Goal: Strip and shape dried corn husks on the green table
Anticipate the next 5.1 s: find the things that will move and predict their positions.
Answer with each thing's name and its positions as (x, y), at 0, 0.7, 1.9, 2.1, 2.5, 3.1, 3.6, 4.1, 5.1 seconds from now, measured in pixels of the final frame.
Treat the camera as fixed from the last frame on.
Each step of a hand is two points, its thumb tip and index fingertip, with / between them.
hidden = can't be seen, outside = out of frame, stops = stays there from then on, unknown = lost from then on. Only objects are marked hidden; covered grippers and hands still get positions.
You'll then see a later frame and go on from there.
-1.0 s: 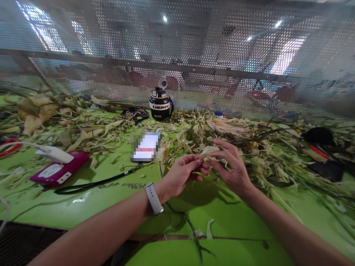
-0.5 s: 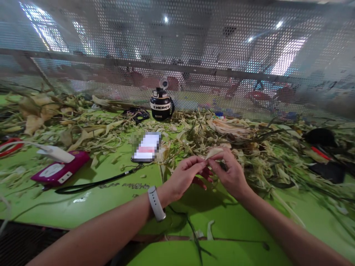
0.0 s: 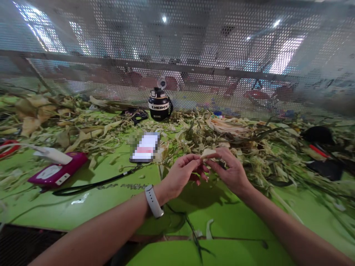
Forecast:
small pale corn husk piece: (207, 154) (208, 157) (202, 158) (204, 160) (206, 160) (204, 163) (203, 160) stops
left hand: (203, 161)/(203, 163) (207, 162)/(206, 165) (203, 161)/(203, 163) (206, 162)/(205, 164) (210, 164)/(207, 167) (209, 164)/(204, 171) (204, 161)/(202, 164) (206, 161)/(204, 156) (207, 162)/(206, 158)
right hand: (209, 162)/(207, 159) (209, 161)/(209, 159) (207, 162)/(205, 162) (208, 160)/(208, 163) (212, 159)/(211, 162) (210, 166)/(207, 167) (210, 164)/(204, 163) (210, 160)/(208, 162) (208, 160)/(210, 156)

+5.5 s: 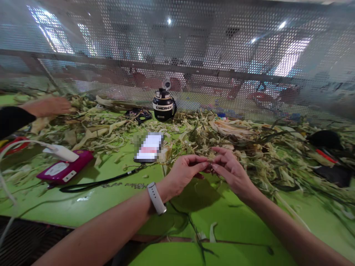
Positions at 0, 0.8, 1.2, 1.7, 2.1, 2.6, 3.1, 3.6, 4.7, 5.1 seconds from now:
left hand: (211, 165)/(210, 163) (214, 169)/(214, 170) (215, 172)/(213, 173) (215, 173)/(212, 173) (208, 163)/(206, 164) (209, 164)/(207, 164) (213, 164)/(209, 171) (211, 162)/(210, 168) (212, 162)/(210, 171) (208, 162)/(207, 173)
right hand: (214, 164)/(213, 151) (214, 164)/(212, 167) (213, 165)/(211, 168) (214, 165)/(212, 168) (213, 167)/(210, 164) (212, 168)/(210, 166) (212, 166)/(211, 163) (211, 166)/(210, 168) stops

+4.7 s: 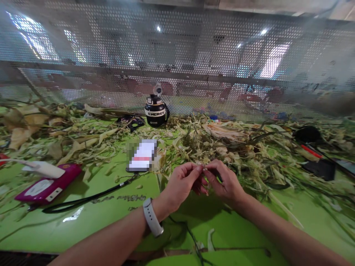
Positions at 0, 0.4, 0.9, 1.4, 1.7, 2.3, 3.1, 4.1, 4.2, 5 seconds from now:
small pale corn husk piece: (202, 167) (201, 167) (205, 168) (210, 174) (215, 184) (195, 160) (199, 163) (202, 165) (201, 165) (198, 166)
left hand: (205, 167)/(204, 175) (202, 167)/(202, 178) (205, 170)/(206, 184) (211, 178)/(206, 191) (214, 187)/(206, 200) (195, 164)/(197, 172) (197, 166)/(199, 170) (198, 170)/(200, 172) (199, 170)/(199, 173) (202, 167)/(196, 181)
right hand: (206, 173)/(205, 172) (205, 174)/(203, 172) (206, 176)/(206, 180) (209, 157)/(207, 161) (193, 162)/(194, 163) (218, 154)/(219, 157) (237, 192)/(233, 193) (292, 139)/(276, 139) (283, 140)/(271, 140) (198, 171)/(198, 176)

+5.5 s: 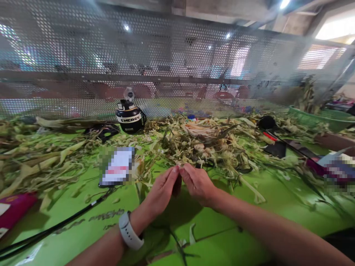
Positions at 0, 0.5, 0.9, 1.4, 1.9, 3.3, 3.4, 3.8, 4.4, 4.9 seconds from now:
small pale corn husk piece: (180, 167) (180, 169) (183, 171) (175, 167) (171, 162) (175, 162) (174, 164) (171, 163) (171, 160) (174, 164)
thin dark husk strand: hidden hidden hidden (199, 152) (200, 158) (188, 169) (188, 171) (189, 173) (202, 165) (205, 161)
left hand: (181, 170)/(179, 186) (182, 171)/(179, 186) (184, 171)/(181, 191) (174, 162)/(178, 172) (169, 158)/(171, 175) (172, 160)/(172, 173) (171, 159)/(170, 173) (172, 158)/(170, 173) (172, 159)/(173, 174) (175, 162)/(174, 177)
right hand: (180, 172)/(182, 179) (181, 175)/(184, 184) (192, 157)/(192, 151) (200, 147)/(199, 146) (188, 164)/(186, 160) (181, 171)/(177, 168) (181, 173)/(176, 169) (180, 176)/(176, 175) (196, 150)/(195, 148) (202, 146)/(200, 147)

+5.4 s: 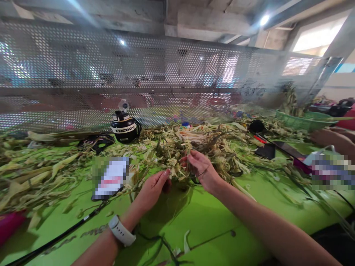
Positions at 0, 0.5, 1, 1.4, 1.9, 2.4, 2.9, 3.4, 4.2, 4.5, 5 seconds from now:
small pale corn husk piece: (170, 173) (168, 172) (164, 168) (166, 170) (167, 169) (173, 173) (175, 177) (168, 172) (131, 145) (127, 144) (132, 145)
thin dark husk strand: (193, 170) (195, 187) (190, 182) (192, 171) hidden hidden hidden hidden hidden hidden hidden
left hand: (171, 171)/(170, 187) (169, 171)/(168, 185) (165, 168)/(166, 183) (168, 169)/(168, 184) (168, 170)/(169, 186) (172, 175)/(173, 188) (175, 179)/(176, 188) (165, 175)/(170, 182) (131, 147)/(139, 150) (127, 146)/(134, 150) (131, 148)/(137, 151)
right hand: (188, 157)/(188, 157) (174, 185)/(176, 185) (183, 170)/(187, 171) (186, 156)/(189, 159) (194, 147)/(187, 146) (172, 181)/(174, 187) (176, 177)/(184, 187) (176, 172)/(180, 185) (161, 180)/(155, 178) (151, 181)/(148, 181) (143, 180)/(140, 176)

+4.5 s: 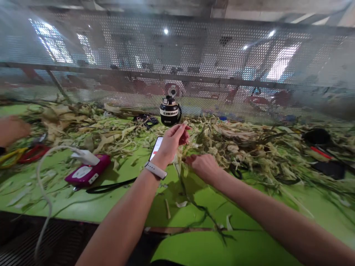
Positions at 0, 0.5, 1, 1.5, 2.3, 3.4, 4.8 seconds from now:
small pale corn husk piece: (186, 124) (188, 127) (194, 135) (205, 147) (214, 147) (214, 153) (218, 155)
yellowish corn husk strip: hidden hidden (227, 138) (237, 139) (219, 146) (221, 162) (221, 156)
left hand: (187, 126)/(190, 131) (188, 128)/(190, 133) (195, 135)/(195, 138) (207, 147)/(204, 151) (213, 150)/(212, 156) (216, 153)/(213, 162) (217, 158)/(215, 167)
right hand: (192, 163)/(188, 162) (187, 160)/(183, 156) (226, 144)/(225, 141) (240, 140)/(237, 140) (219, 154)/(219, 151) (222, 165)/(221, 171) (221, 151)/(221, 157)

